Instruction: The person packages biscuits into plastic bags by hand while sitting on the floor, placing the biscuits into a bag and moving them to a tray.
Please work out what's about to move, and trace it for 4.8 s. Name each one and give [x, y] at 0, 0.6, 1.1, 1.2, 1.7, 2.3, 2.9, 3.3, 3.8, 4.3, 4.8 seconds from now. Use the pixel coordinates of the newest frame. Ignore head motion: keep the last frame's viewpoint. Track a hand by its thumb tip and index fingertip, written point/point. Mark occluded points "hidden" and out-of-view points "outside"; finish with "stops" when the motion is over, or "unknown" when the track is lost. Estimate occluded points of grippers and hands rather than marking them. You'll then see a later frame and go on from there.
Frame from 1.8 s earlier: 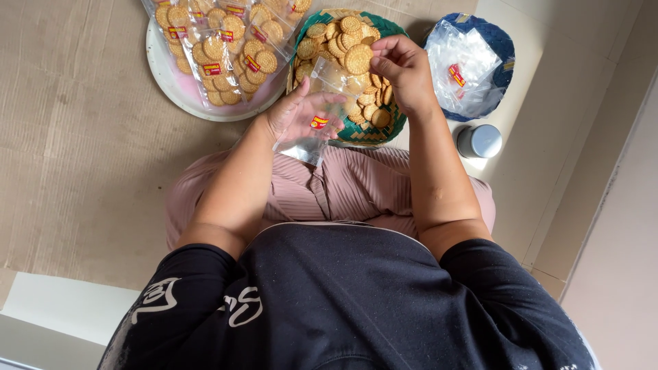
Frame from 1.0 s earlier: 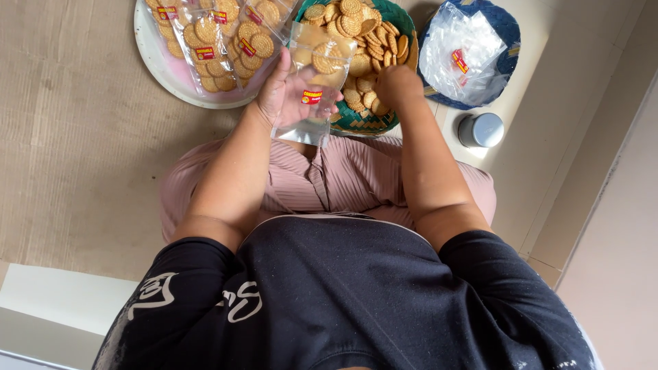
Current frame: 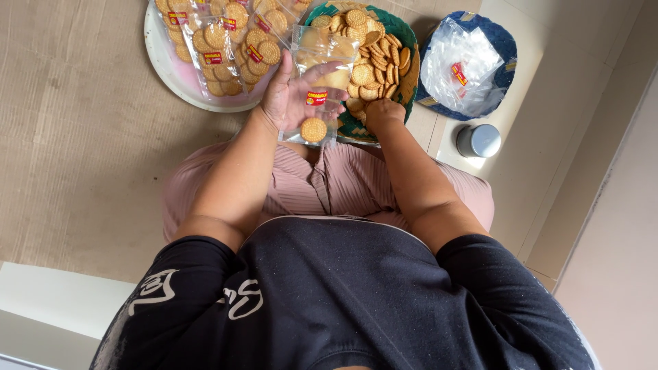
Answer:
clear plastic bag with red label: [319, 86] [291, 61] [315, 88] [315, 88] [299, 70] [290, 62] [289, 62] [288, 59] [285, 50] stops
round golden biscuit: [314, 129] [301, 104] [303, 126] [303, 125] [297, 112] [296, 104] [295, 104] [296, 102] [296, 97] [299, 91] [302, 90]
broken biscuit pieces: hidden hidden [365, 63] [376, 49] hidden hidden hidden hidden [365, 97] [468, 27] hidden
left hand: [281, 53]/[339, 66] [244, 34]/[307, 30] [290, 53]/[336, 71] [290, 53]/[336, 72] [260, 39]/[318, 46] [242, 28]/[307, 30] [240, 29]/[304, 28] [239, 29]/[303, 26] [236, 26]/[300, 21] [234, 18]/[299, 14] [235, 21]/[297, 15]
right hand: [375, 117]/[378, 116] [372, 129]/[378, 113] [379, 68]/[376, 60] [386, 52]/[387, 44] [370, 116]/[366, 110] [335, 120]/[340, 108] [345, 127]/[345, 121] [327, 123]/[345, 121] [359, 87]/[357, 83] [511, 30]/[486, 7] [380, 96]/[378, 83]

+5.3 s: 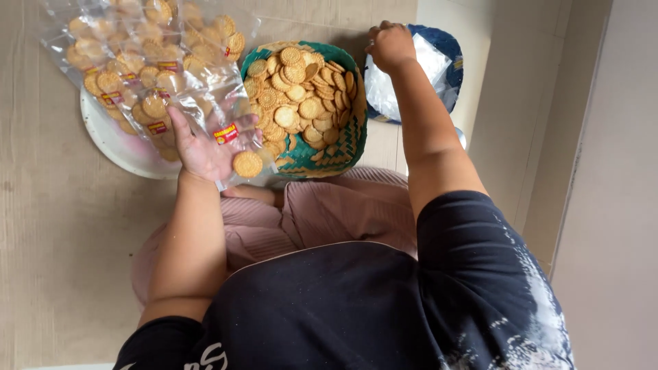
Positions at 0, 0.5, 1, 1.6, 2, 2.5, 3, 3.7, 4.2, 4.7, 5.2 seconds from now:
clear plastic bag with red label: [225, 126] [221, 130] [210, 128] [233, 118] [272, 129] [296, 128] [301, 136] [303, 150] [309, 79] [307, 86] [304, 95]
round golden biscuit: [248, 164] [247, 169] [240, 163] [262, 154] [286, 166] [296, 169] [293, 174] [291, 182] [281, 92] [282, 105] [265, 97]
round golden biscuit: hidden hidden hidden hidden hidden [337, 68] [316, 90] [314, 116] [350, 66] [350, 67] [313, 102]
left hand: [167, 113]/[236, 95] [161, 114]/[235, 98] [149, 118]/[221, 94] [181, 111]/[242, 87] [225, 113]/[280, 105] [258, 103]/[313, 109] [271, 110]/[318, 123] [284, 115]/[324, 131] [116, 310]/outside [296, 126]/[269, 88] [272, 107]/[284, 109]
right hand: [370, 46]/[374, 36] [342, 52]/[332, 41] [360, 18]/[361, 18] [296, 146]/[286, 133] [305, 146]/[309, 145] [346, 68]/[342, 62] [319, 90]/[318, 77] [314, 126]/[318, 98] [355, 68]/[365, 64] [353, 61]/[368, 58] [329, 113]/[321, 89]

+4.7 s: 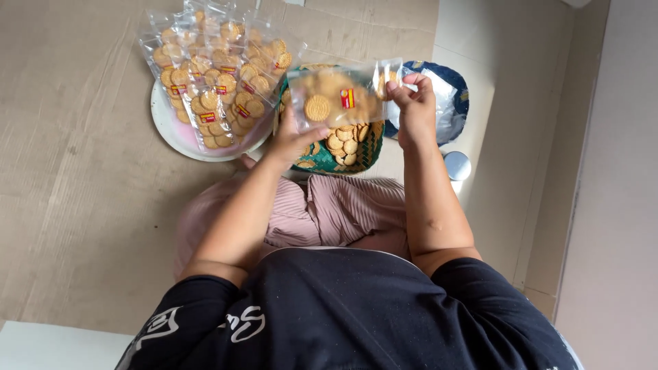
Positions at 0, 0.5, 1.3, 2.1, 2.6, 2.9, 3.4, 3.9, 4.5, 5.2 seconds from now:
clear plastic bag with red label: [344, 95] [339, 103] [333, 103] [332, 106] [333, 106] [331, 105] [333, 113] [336, 120] [322, 131] [331, 105]
round golden biscuit: [318, 108] [302, 98] [302, 99] [303, 102] [301, 102] [300, 102] [303, 118] [305, 126] [301, 117] [295, 105]
round golden biscuit: [387, 84] [346, 111] [330, 111] [325, 112] [320, 114] [316, 114] [318, 126] [319, 134] [318, 150] [303, 121]
left hand: [327, 129]/[308, 90] [306, 109]/[316, 113] [303, 110]/[300, 109] [298, 106]/[299, 113] [294, 100]/[303, 107] [290, 98]/[299, 107] [309, 107]/[310, 95] [302, 109]/[321, 108] [321, 145]/[326, 140] [300, 109]/[312, 112]
right hand: [391, 80]/[405, 79] [360, 122]/[357, 99] [345, 119]/[343, 103] [334, 127]/[337, 104] [334, 125]/[336, 106] [331, 129]/[333, 108] [349, 129]/[342, 118] [349, 130]/[347, 126] [329, 136]/[330, 131] [349, 104]/[346, 113]

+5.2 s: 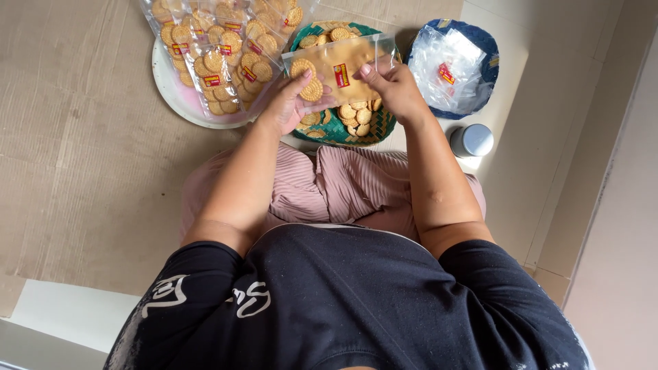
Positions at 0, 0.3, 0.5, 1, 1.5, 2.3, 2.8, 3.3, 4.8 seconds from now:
clear plastic bag with red label: [341, 71] [328, 69] [305, 45] [306, 53] [307, 58] [309, 66] [313, 69] [326, 79] [333, 79]
round golden biscuit: [302, 71] [291, 69] [266, 56] [267, 62] [269, 66] [272, 67] [276, 69] [292, 75] [299, 80]
round golden biscuit: [311, 88] [300, 87] [281, 74] [278, 81] [279, 84] [280, 86] [284, 88] [297, 92] [308, 99]
round golden biscuit: hidden hidden hidden hidden [373, 52] [374, 54] [332, 68] [323, 89] [325, 77]
left hand: [308, 76]/[320, 79] [303, 79]/[306, 73] [278, 62]/[284, 57] [271, 64]/[282, 54] [276, 71]/[283, 57] [278, 72]/[286, 59] [283, 73]/[290, 61] [309, 91]/[303, 76] [319, 96]/[319, 84]
right hand: [362, 69]/[358, 80] [371, 65]/[361, 68] [391, 51]/[383, 48] [358, 94]/[355, 81] [378, 56]/[385, 41] [383, 54]/[389, 49] [361, 63]/[349, 60] [331, 108]/[337, 82] [342, 85]/[347, 78]

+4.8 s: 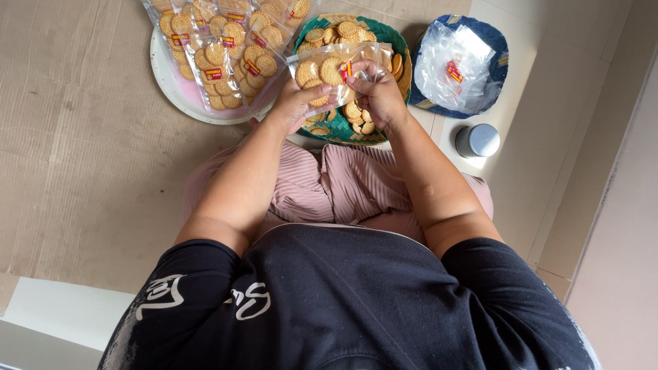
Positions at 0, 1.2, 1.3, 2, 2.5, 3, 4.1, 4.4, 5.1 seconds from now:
clear plastic bag with red label: [341, 73] [344, 72] [344, 72] [340, 69] [293, 40] [300, 36] [317, 55] [321, 63] [324, 63]
round golden biscuit: [307, 73] [310, 77] [309, 75] [305, 73] [260, 45] [261, 48] [277, 63] [282, 66] [285, 66]
round golden biscuit: [316, 92] [322, 99] [320, 97] [318, 96] [279, 67] [282, 70] [291, 86] [295, 90] [297, 89]
round golden biscuit: [333, 71] [335, 73] [334, 72] [326, 67] [279, 37] [280, 37] [298, 57] [303, 63] [306, 62]
round golden biscuit: hidden hidden hidden hidden hidden hidden [397, 37] [384, 48] [350, 67]
left hand: [327, 90]/[327, 78] [328, 85]/[328, 75] [325, 78]/[326, 75] [326, 78]/[327, 68] [277, 43]/[281, 39] [277, 47]/[283, 43] [294, 67]/[297, 66] [300, 72]/[303, 68] [303, 73]/[306, 69]
right hand: [351, 79]/[356, 72] [357, 93]/[345, 60] [355, 93]/[344, 60] [358, 91]/[347, 63] [359, 62]/[355, 58] [329, 127]/[318, 108] [408, 44]/[414, 34] [394, 50]/[396, 37] [366, 74]/[372, 47]

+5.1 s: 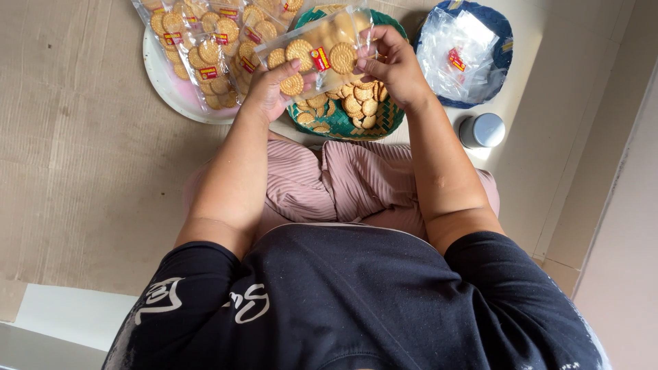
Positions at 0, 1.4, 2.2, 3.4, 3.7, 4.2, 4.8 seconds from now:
clear plastic bag with red label: [317, 54] [340, 57] [343, 64] [276, 26] [281, 32] [289, 37] [295, 49]
round golden biscuit: [278, 59] [302, 50] [306, 55] [238, 45] [241, 49] [250, 53] [255, 56]
round golden biscuit: [291, 82] [306, 73] [309, 79] [260, 67] [262, 72] [269, 77] [271, 83]
round golden biscuit: [299, 54] [325, 51] [327, 53] [253, 29] [257, 34] [267, 41] [274, 48]
round golden biscuit: [343, 58] [333, 66] [328, 73] [269, 46] [273, 53] [280, 59] [285, 68]
round golden biscuit: hidden hidden hidden hidden hidden [367, 43] outside
left hand: [297, 65]/[299, 61] [306, 71]/[310, 55] [313, 75]/[315, 66] [249, 43]/[250, 36] [252, 48]/[255, 41] [261, 53]/[267, 48] [267, 59]/[278, 50]
right hand: [359, 64]/[364, 35] [353, 71]/[349, 61] [366, 88]/[349, 64] [357, 90]/[353, 92] [337, 108]/[325, 90] [371, 56]/[374, 40] [467, 19]/outside

